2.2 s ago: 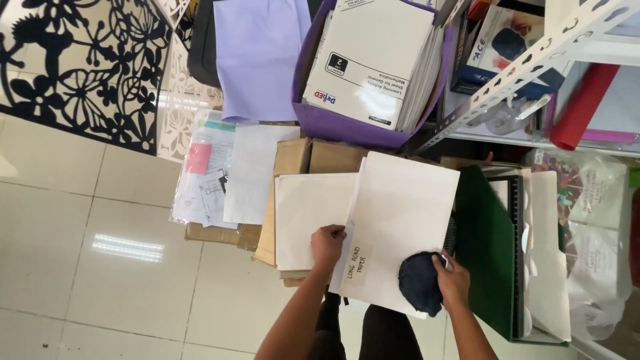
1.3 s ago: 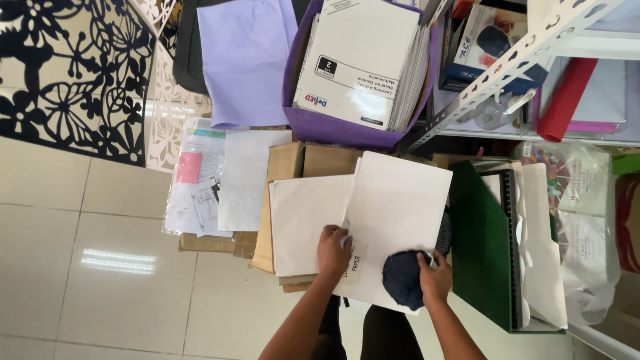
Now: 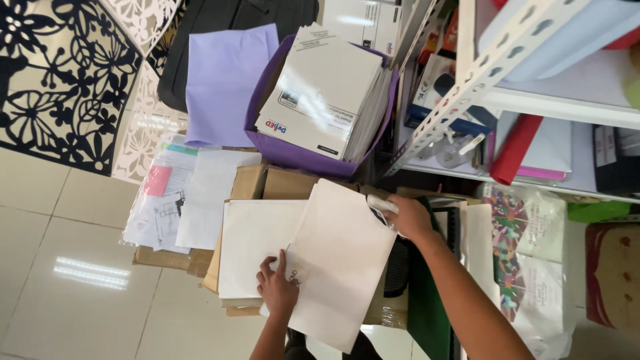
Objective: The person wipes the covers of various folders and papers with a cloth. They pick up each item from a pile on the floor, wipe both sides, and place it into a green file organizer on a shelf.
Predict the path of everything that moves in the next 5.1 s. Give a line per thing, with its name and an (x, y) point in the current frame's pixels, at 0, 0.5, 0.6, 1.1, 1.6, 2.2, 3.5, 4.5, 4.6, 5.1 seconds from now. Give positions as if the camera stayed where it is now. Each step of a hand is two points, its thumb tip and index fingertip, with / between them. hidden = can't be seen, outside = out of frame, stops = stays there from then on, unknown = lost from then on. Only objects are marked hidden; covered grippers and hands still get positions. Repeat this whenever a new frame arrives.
round navy and grey cloth: (382, 208) (398, 255) (403, 266) outside outside outside outside outside outside outside
cream folder labelled Long Bond Paper: (335, 262) (337, 290) (342, 286) outside outside outside (615, 346) outside outside outside
bunch of folders with Grading Sheet cover: (478, 260) (478, 260) (478, 260) (478, 260) (478, 260) (462, 258) (428, 241) (441, 253) (439, 252) (451, 246)
left hand: (293, 283)/(282, 250) (302, 293)/(288, 254) (305, 289)/(291, 252) (305, 332)/(312, 327) outside (489, 359)/(530, 356) (444, 320)/(444, 320) (448, 327)/(464, 318) (449, 329)/(462, 316) (457, 320)/(476, 322)
right hand: (381, 215)/(385, 206) (393, 271)/(400, 255) (396, 285)/(397, 268) outside outside outside outside outside outside outside

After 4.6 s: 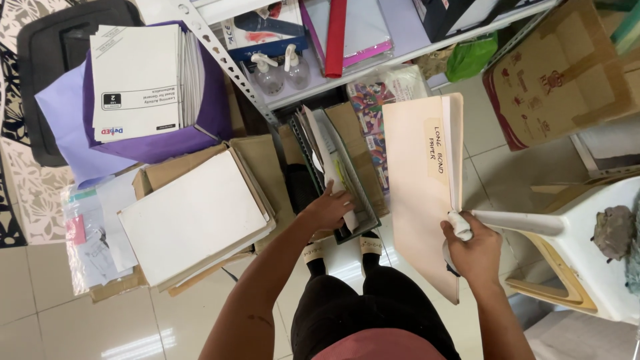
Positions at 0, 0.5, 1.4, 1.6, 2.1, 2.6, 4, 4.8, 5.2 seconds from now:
round navy and grey cloth: (458, 229) (458, 235) (492, 214) (490, 210) (473, 218) (471, 225) hidden hidden (483, 240)
cream folder labelled Long Bond Paper: (425, 190) (424, 196) (462, 173) (475, 137) (449, 151) (454, 140) (443, 181) hidden hidden
bunch of folders with Grading Sheet cover: (330, 168) (339, 158) (371, 128) (370, 139) (384, 195) (383, 192) (376, 177) (420, 187) (417, 163)
left hand: (340, 222)/(350, 208) (346, 212)/(363, 206) (312, 87)/(312, 77) (296, 80)/(297, 70) (333, 154)/(334, 147) (343, 141)/(346, 127) (322, 155)/(314, 142) (371, 210)/(346, 173) (344, 193)/(338, 182)
right hand: (443, 223)/(456, 212) (444, 229)/(454, 220) (473, 207)/(481, 202) (472, 204)/(480, 195) (458, 223)/(454, 206) (450, 228)/(447, 210) (444, 169)/(420, 178) (461, 205)/(465, 199) (444, 189)/(446, 179)

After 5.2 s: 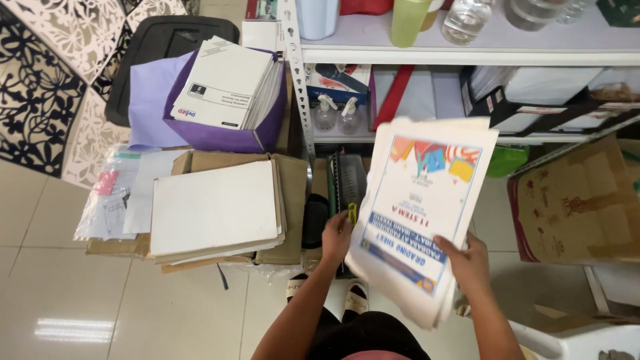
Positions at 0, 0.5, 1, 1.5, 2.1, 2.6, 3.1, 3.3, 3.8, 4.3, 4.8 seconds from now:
round navy and grey cloth: (461, 300) hidden hidden hidden (355, 252) (351, 245) (352, 249) (352, 252) (350, 233) (232, 212) (210, 184)
bunch of folders with Grading Sheet cover: (420, 215) (361, 192) (345, 193) (346, 204) (344, 208) (346, 202) (339, 189) stops
left hand: (348, 222)/(346, 212) (345, 247)/(340, 217) (346, 249)/(331, 215) (340, 241)/(325, 208) (342, 188)/(336, 172) (341, 192)/(331, 176) (337, 209)/(336, 208) (344, 209)/(334, 210) (307, 207)/(300, 210) (183, 239)/(172, 233) (182, 243)/(172, 239)
right hand: (437, 243)/(441, 236) (367, 212)/(378, 206) (340, 206)/(350, 206) (350, 233)/(351, 233) (347, 242)/(355, 230) (344, 233)/(353, 213) (337, 232)/(338, 217) (338, 229)/(341, 220) (346, 238)/(349, 206) (220, 226)/(229, 197) (197, 188)/(198, 170)

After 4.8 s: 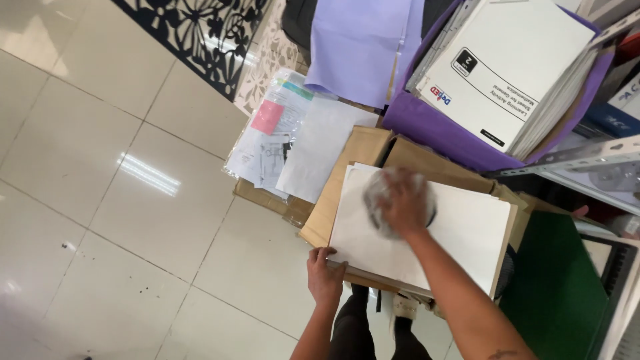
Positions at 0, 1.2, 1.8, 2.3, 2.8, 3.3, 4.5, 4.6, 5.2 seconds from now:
round navy and grey cloth: (397, 201) (422, 287) (499, 298) (467, 298) (383, 269) (458, 222) (476, 249) (476, 275) outside
white folder with handwritten notes: (418, 230) (407, 242) (391, 242) (441, 191) (409, 221) (402, 230) (387, 228) (388, 232) outside
left hand: (346, 266)/(335, 255) (361, 270)/(330, 269) (384, 260)/(362, 234) (370, 269)/(364, 256) (342, 251)/(337, 245) (340, 252)/(336, 244) (317, 250)/(311, 246) (317, 268)/(312, 258) (590, 345)/(600, 331)
right hand: (377, 197)/(385, 173) (399, 312)/(398, 272) (504, 313)/(505, 286) (464, 283)/(456, 281) (370, 277)/(375, 249) (426, 218)/(441, 195) (475, 266)/(486, 244) (497, 276)/(502, 256) outside

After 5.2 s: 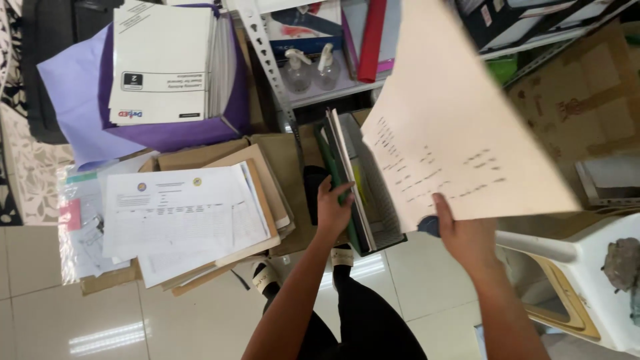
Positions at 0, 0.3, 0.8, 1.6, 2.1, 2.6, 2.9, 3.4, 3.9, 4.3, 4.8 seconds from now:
round navy and grey cloth: (431, 226) (401, 234) (374, 212) (262, 193) (227, 209) (219, 194) (213, 204) (176, 220) (225, 213) (207, 205) (241, 156)
white folder with handwritten notes: (455, 140) (371, 156) (344, 167) (333, 169) stops
printed white form sheets: (175, 213) (175, 213) (175, 213) (199, 208) (223, 205) (229, 217) (235, 229) (204, 255) hidden hidden hidden
brown folder with white inside: (260, 200) (260, 200) (260, 200) (260, 200) (260, 200) (260, 200) (258, 194) (243, 200) (207, 216) (224, 220) (218, 226)
left hand: (351, 196)/(351, 183) (359, 207)/(358, 184) (356, 216)/(355, 190) (205, 235)/(196, 225) (152, 242)/(148, 236) (165, 268)/(153, 267) (185, 271)/(177, 281) (174, 283)/(176, 278) (163, 258)/(178, 249) (198, 262)/(201, 258) (192, 264)/(194, 259)
right hand: (434, 198)/(440, 187) (393, 201)/(405, 209) (344, 182)/(365, 194) (273, 199)/(270, 187) (233, 206)/(224, 193) (210, 226)/(185, 186) (201, 228)/(193, 188) (168, 237)/(156, 232) (213, 234)/(204, 227) (212, 226)/(191, 210) (249, 170)/(227, 150)

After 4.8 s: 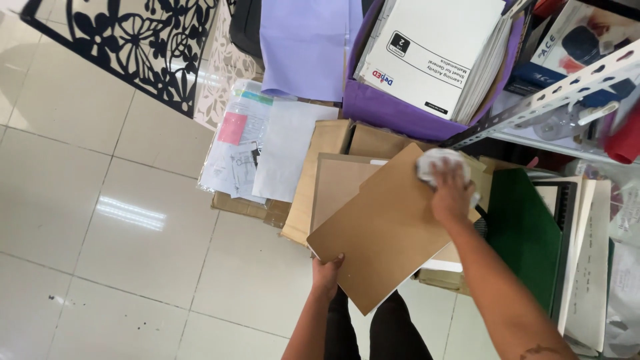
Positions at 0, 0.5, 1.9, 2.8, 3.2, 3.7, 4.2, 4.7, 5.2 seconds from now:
round navy and grey cloth: (445, 174) (457, 181) (530, 243) (544, 250) (552, 254) (544, 243) (526, 229) (460, 209) (394, 245)
printed white form sheets: hidden hidden (403, 196) (410, 207) (381, 178) (298, 171) (384, 224) hidden hidden
brown folder with white inside: (385, 230) (385, 225) (421, 258) (426, 258) (423, 247) (415, 245) (439, 256) (385, 228) (390, 225)
left hand: (343, 254)/(341, 248) (333, 263)/(330, 255) (327, 263)/(353, 248) (402, 215)/(375, 199) (369, 211)/(365, 193) (270, 169)/(257, 155) (361, 213)/(345, 190) (360, 210)/(351, 197) (355, 214)/(343, 200)
right hand: (441, 190)/(434, 161) (434, 180)/(407, 151) (517, 231)/(524, 232) (531, 240)/(537, 238) (539, 244)/(545, 240) (536, 235)/(539, 229) (519, 224)/(521, 217) (461, 219)/(461, 204) (383, 248)/(397, 224)

